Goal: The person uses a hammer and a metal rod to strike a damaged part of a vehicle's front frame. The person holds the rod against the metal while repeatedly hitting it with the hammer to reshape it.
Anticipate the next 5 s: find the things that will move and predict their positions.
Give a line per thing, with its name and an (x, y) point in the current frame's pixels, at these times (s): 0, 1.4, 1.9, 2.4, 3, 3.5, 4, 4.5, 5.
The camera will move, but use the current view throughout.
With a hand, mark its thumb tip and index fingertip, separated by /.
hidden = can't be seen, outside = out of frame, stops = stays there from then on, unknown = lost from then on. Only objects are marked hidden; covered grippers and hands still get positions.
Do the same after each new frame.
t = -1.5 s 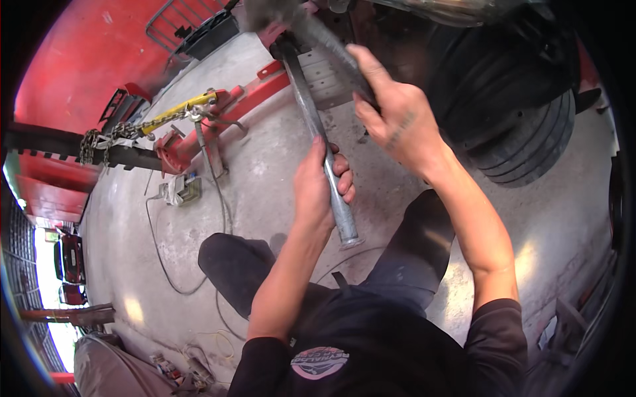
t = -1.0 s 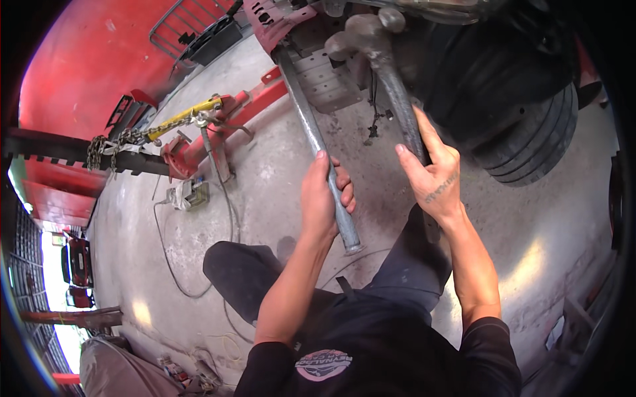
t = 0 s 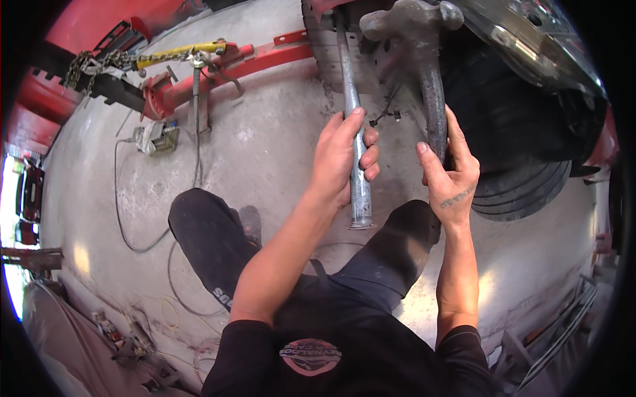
ball-peen hammer: (433, 99) (454, 57) (399, 72) (363, 205) hidden hidden (366, 175) (362, 202) (362, 200)
long steel rod with flat tip: (355, 119) (351, 126) (356, 123) (339, 133) (349, 122) (363, 93) (391, 101) (384, 61) (410, 58)
left hand: (358, 108)/(366, 112) (354, 109)/(369, 116) (357, 105)/(370, 111) (324, 132)/(356, 123) (336, 97)/(368, 101) (351, 62)/(382, 70) (366, 64)/(390, 82) (360, 187)/(356, 201) (356, 182)/(352, 191)
right hand: (422, 148)/(440, 108) (446, 70)/(478, 20) (401, 101)/(408, 63) (357, 205)/(363, 189) (331, 208)/(337, 196) (347, 194)/(349, 185) (361, 56)/(361, 38) (364, 46)/(377, 32) (403, 59)/(417, 30)

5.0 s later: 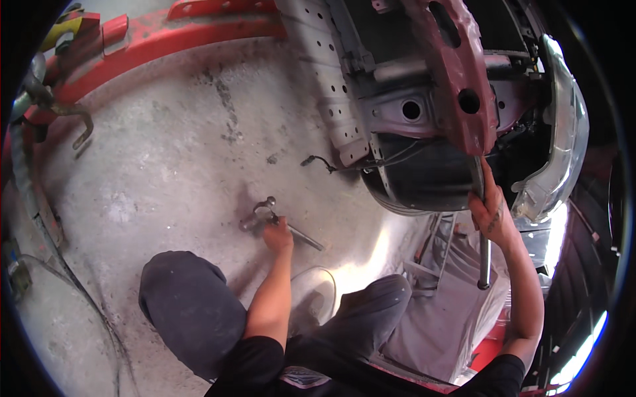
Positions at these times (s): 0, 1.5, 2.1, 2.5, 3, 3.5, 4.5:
ball-peen hammer: (284, 227) (381, 173) (393, 167) (409, 162) (404, 157) (421, 158) (397, 142)
left hand: (283, 217)/(276, 224) (358, 127)/(382, 151) (356, 110)/(392, 139) (378, 113)/(409, 149) (368, 111)/(407, 141) (392, 107)/(422, 146) (367, 91)/(398, 120)
right hand: (475, 200)/(479, 155) (477, 213)/(474, 189) (473, 210)/(471, 189) (472, 212)/(474, 191) (475, 216)/(474, 191) (470, 205)/(471, 190) (478, 213)/(477, 187)

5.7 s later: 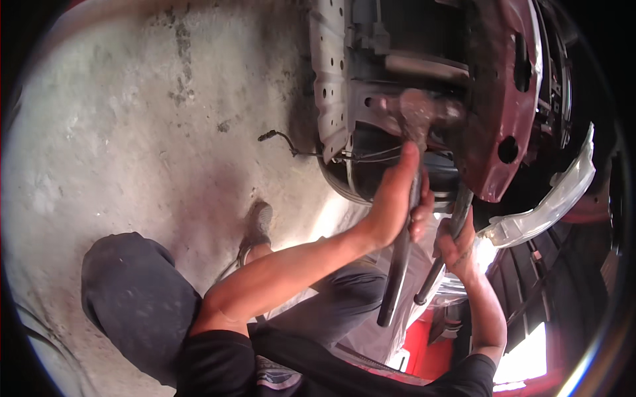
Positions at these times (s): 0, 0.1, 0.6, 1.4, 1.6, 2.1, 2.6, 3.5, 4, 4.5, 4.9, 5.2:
ball-peen hammer: (413, 194) (405, 182) (380, 183) (410, 210) (389, 202) (395, 208) (391, 215) (347, 237) (365, 246) (385, 233) (386, 234) (426, 239)
left hand: (393, 138)/(415, 187) (401, 135)/(414, 183) (358, 134)/(389, 176) (403, 149)/(423, 197) (379, 159)/(400, 202) (392, 169)/(407, 209) (411, 209)/(403, 177) (359, 193)/(352, 198) (377, 200)/(369, 205) (400, 185)/(388, 191) (411, 197)/(398, 198) (424, 204)/(415, 203)
right hand: (448, 233)/(450, 213) (446, 233)/(449, 213) (444, 253)/(446, 233) (443, 250)/(445, 230) (443, 247)/(445, 227) (442, 247)/(445, 229) (440, 243)/(440, 222) (439, 241)/(439, 221) (437, 243)/(436, 218) (438, 237)/(438, 211) (441, 237)/(441, 216) (438, 239)/(440, 209)

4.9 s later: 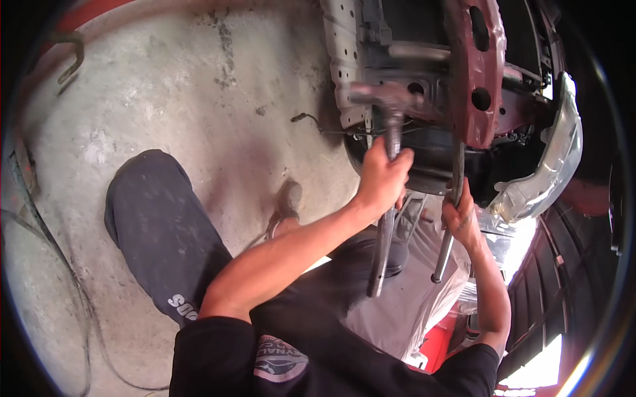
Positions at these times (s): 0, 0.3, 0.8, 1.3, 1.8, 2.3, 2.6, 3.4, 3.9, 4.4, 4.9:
ball-peen hammer: (392, 179) (429, 186) (389, 149) (415, 153) (428, 134) (395, 82) (388, 78) (415, 76) (419, 103) (421, 92) (405, 85)
long steel rod with flat tip: (455, 200) (455, 197) (454, 199) (455, 185) (457, 187) (460, 182) (465, 179) (466, 179) (467, 178) (461, 179) (458, 180)
left hand: (410, 146)/(400, 148) (423, 153)/(415, 153) (402, 130)/(388, 118) (423, 143)/(415, 131) (434, 117)/(425, 102) (414, 62)/(398, 48) (405, 75)/(393, 64) (429, 86)/(422, 78) (434, 118)/(430, 109) (431, 98)/(425, 90) (423, 93)/(414, 85)
right hand: (451, 201)/(450, 180) (448, 202)/(449, 175) (449, 205)/(447, 183) (448, 193)/(450, 176) (453, 187)/(453, 165) (456, 171)/(455, 152) (462, 165)/(461, 154) (463, 168)/(462, 159) (464, 174)/(460, 167) (456, 167)/(456, 165) (453, 172)/(452, 165)

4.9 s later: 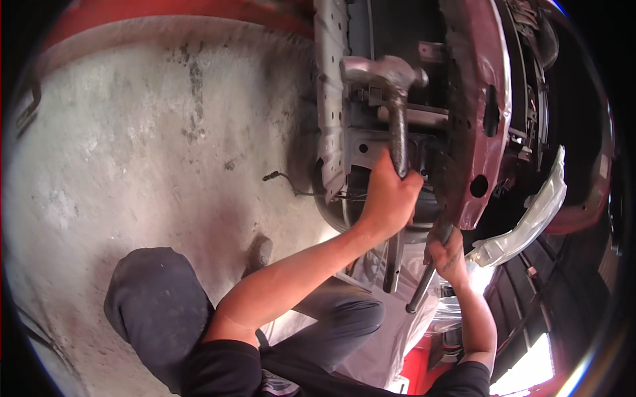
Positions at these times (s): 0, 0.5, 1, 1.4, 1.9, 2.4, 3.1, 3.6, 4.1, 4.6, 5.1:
ball-peen hammer: (399, 164) (358, 192) (166, 233) (165, 208) (169, 208) (156, 212) (367, 302) (224, 306) (213, 285) (287, 336) (553, 301)
long steel rod with flat tip: (439, 246) (427, 247) (414, 266) (396, 283) (317, 332) (232, 272) (212, 258) (222, 261) (216, 273) (277, 329) hidden
left hand: (417, 174)/(408, 164) (382, 193)/(367, 181) (181, 218)/(177, 219) (178, 205)/(175, 205) (181, 206)/(178, 206) (167, 210)/(160, 208) (385, 293)/(336, 274) (242, 291)/(227, 288) (224, 280)/(209, 271) (254, 324)/(253, 308) unknown
right hand: (434, 239)/(433, 232) (421, 234)/(426, 211) (407, 266)/(413, 251) (388, 298)/(395, 288) (311, 344)/(310, 333) (228, 280)/(224, 256) (208, 258)/(206, 236) (216, 263)/(207, 245) (204, 257)/(202, 269) (298, 345)/(277, 342) (557, 321)/(554, 316)

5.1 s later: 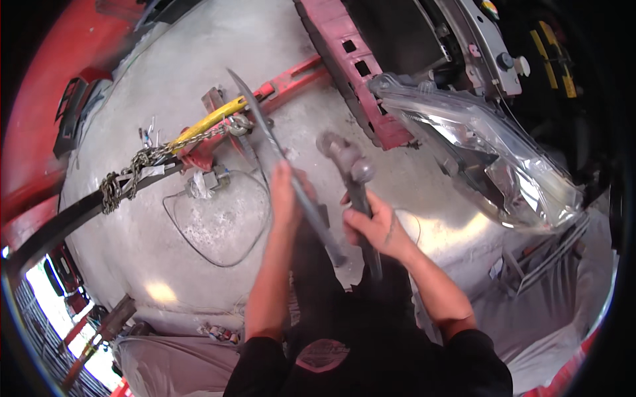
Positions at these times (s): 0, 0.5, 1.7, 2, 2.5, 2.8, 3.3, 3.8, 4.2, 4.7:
ball-peen hammer: (360, 198) (350, 185) (341, 158) (333, 157) (345, 158) (345, 144) (334, 163) (346, 160) (349, 150) (345, 167)
long steel rod with flat tip: (282, 164) (305, 127) (317, 133) stops
left hand: (284, 162)/(292, 157) (282, 149)/(283, 153) (285, 144)/(281, 142) stops
right hand: (347, 212)/(348, 205) (331, 194)/(337, 198) (325, 161)/(336, 168) (319, 160)/(331, 168) (316, 157)/(335, 157) (333, 150)/(344, 156) (316, 166)/(331, 163) (331, 165)/(340, 172) (327, 155)/(341, 157) (322, 160)/(329, 166)

